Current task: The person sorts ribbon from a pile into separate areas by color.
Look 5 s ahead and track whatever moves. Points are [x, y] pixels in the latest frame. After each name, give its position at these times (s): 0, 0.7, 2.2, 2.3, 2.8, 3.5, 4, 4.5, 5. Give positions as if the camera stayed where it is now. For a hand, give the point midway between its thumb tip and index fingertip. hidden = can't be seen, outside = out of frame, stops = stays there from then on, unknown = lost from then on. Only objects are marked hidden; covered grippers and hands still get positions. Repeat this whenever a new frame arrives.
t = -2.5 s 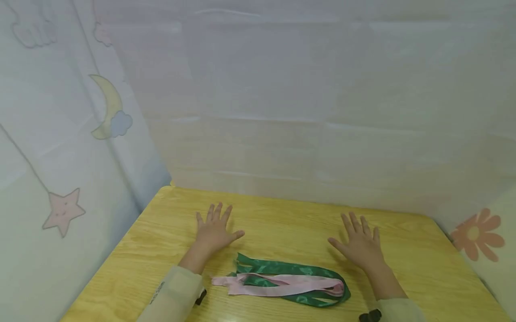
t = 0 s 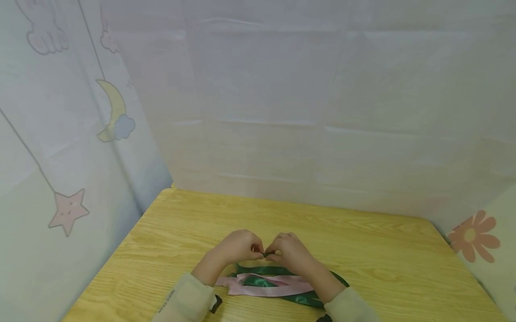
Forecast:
green satin ribbon: [268, 255] [280, 254] [292, 258] [292, 258] [293, 259] [296, 259] [297, 260] [299, 259] [302, 258]
left hand: [267, 260] [257, 254] [246, 248] [245, 248] [241, 248] [238, 249] stops
right hand: [270, 261] [294, 258] [323, 271] [325, 271] [334, 272] [344, 273] [351, 277] [355, 276] [361, 272]

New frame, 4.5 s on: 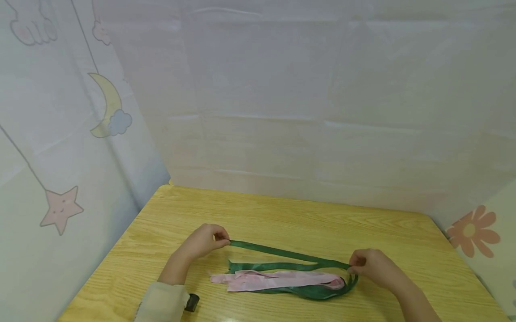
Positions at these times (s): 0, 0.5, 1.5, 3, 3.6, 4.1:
green satin ribbon: [298, 256] [301, 254] [307, 255] [298, 243] [299, 238] [302, 228]
right hand: [354, 272] [361, 269] [376, 271] [404, 260] [413, 254] [415, 241]

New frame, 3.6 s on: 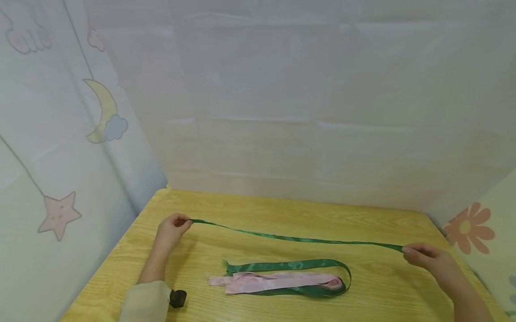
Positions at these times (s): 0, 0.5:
green satin ribbon: [297, 239] [299, 228]
right hand: [410, 252] [411, 239]

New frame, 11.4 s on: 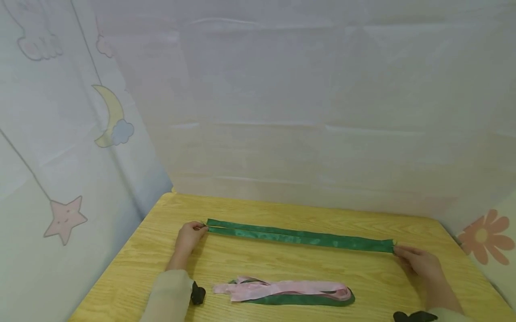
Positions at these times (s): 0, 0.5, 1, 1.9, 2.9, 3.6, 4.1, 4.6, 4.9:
left hand: [211, 229] [214, 229] [212, 229] [213, 231] [212, 229] [211, 230] [208, 228] [226, 228] [275, 292]

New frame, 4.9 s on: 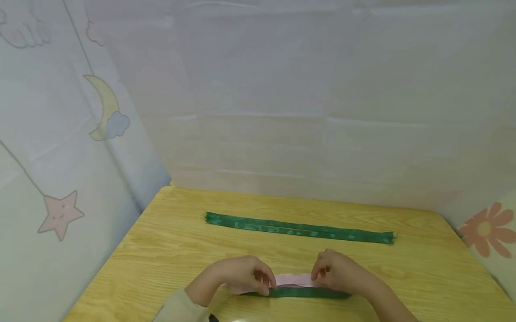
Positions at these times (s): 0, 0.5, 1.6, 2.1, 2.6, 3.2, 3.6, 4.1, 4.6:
green satin ribbon: [298, 292] [291, 290] [289, 277] [304, 262] [304, 250] [303, 248] [303, 248] [302, 247] [300, 242]
left hand: [274, 287] [279, 294] [267, 272] [243, 243] [224, 234] [217, 231] [215, 232] [210, 230] [206, 228]
right hand: [320, 281] [313, 297] [312, 289] [339, 281] [357, 263] [370, 263] [380, 267] [390, 263] [397, 257]

